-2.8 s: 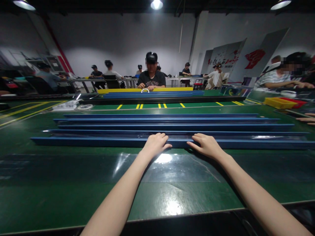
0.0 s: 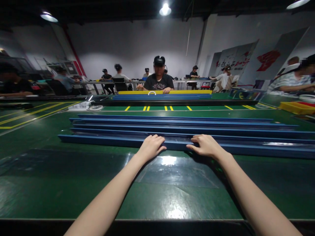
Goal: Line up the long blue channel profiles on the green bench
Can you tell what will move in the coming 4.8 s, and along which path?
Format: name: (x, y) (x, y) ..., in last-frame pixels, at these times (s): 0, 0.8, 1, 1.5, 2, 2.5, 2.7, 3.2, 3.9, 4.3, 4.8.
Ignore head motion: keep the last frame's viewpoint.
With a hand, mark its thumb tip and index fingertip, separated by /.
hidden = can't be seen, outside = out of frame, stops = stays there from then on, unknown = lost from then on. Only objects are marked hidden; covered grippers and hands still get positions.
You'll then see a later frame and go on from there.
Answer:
long blue channel profile: (195, 142) (194, 143) (194, 143) (194, 142) (194, 142) (194, 142) (194, 142) (194, 142) (201, 144) stops
right hand: (187, 145)/(193, 147) (185, 146)/(182, 141) (185, 146)/(182, 140) (185, 146)/(185, 144) (185, 146)/(186, 145) (185, 146)/(185, 143) (182, 146)/(182, 142) (179, 144)/(182, 144) (190, 146)/(194, 147) (181, 149)/(185, 147) (178, 146)/(182, 147)

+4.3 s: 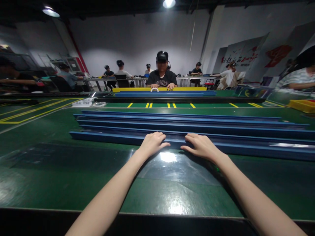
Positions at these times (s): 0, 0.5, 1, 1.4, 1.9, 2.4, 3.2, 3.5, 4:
long blue channel profile: (206, 142) (207, 142) (213, 142) stops
right hand: (184, 147)/(189, 144) (181, 144)/(185, 144) (191, 145)/(199, 146) (191, 145)/(199, 146) (188, 145)/(188, 141) stops

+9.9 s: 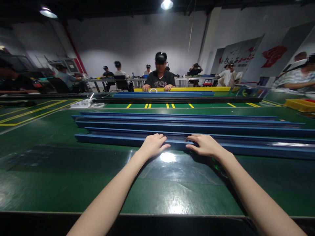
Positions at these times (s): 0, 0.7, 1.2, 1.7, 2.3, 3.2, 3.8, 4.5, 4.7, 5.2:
long blue channel profile: (211, 143) (211, 143) (212, 143) (214, 143) (223, 143) (223, 142) (230, 143) (231, 144) (236, 144) (238, 144)
right hand: (187, 145)/(185, 141) (184, 146)/(184, 141) (179, 145)/(185, 146) (183, 144)/(190, 147) (187, 143)/(193, 146) (182, 143)/(190, 147) (187, 144)/(193, 146) (183, 143)/(191, 146) (189, 143)/(197, 147) (181, 145)/(185, 144)

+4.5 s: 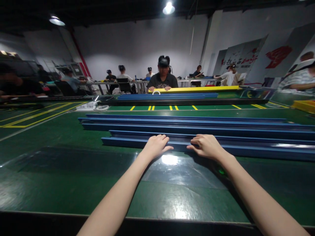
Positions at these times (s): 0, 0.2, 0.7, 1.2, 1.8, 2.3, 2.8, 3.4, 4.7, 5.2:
long blue channel profile: (239, 147) (244, 147) (246, 147) (248, 147) (254, 147) stops
right hand: (188, 146)/(196, 149) (194, 146)/(202, 150) (186, 147)/(190, 147) (191, 147)/(199, 150) (194, 144)/(197, 146) (191, 147)/(190, 143) (192, 144)/(192, 146) (191, 146)/(192, 146) (191, 146)/(192, 146) (187, 147)/(188, 145)

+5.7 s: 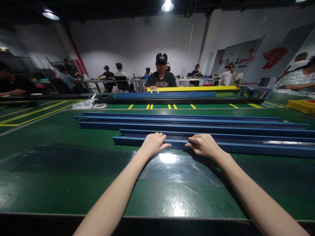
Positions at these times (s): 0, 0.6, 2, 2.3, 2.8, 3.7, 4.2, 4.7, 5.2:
long blue channel profile: (252, 145) (259, 146) (257, 146) (258, 145) (252, 144) (245, 142) (240, 143) (245, 143) (243, 143)
left hand: (171, 145)/(164, 141) (171, 145)/(164, 141) (171, 144)/(164, 141) (171, 145)/(164, 141) (172, 144)/(165, 141) (158, 146)/(154, 140) (149, 143)/(143, 137) (149, 142)/(142, 138) (149, 142)/(139, 138)
right hand: (187, 144)/(193, 147) (193, 144)/(199, 147) (192, 144)/(195, 145) (192, 144)/(196, 146) (190, 144)/(193, 146) (177, 145)/(181, 145) (156, 143)/(164, 144) (157, 144)/(162, 142) (157, 144)/(161, 142)

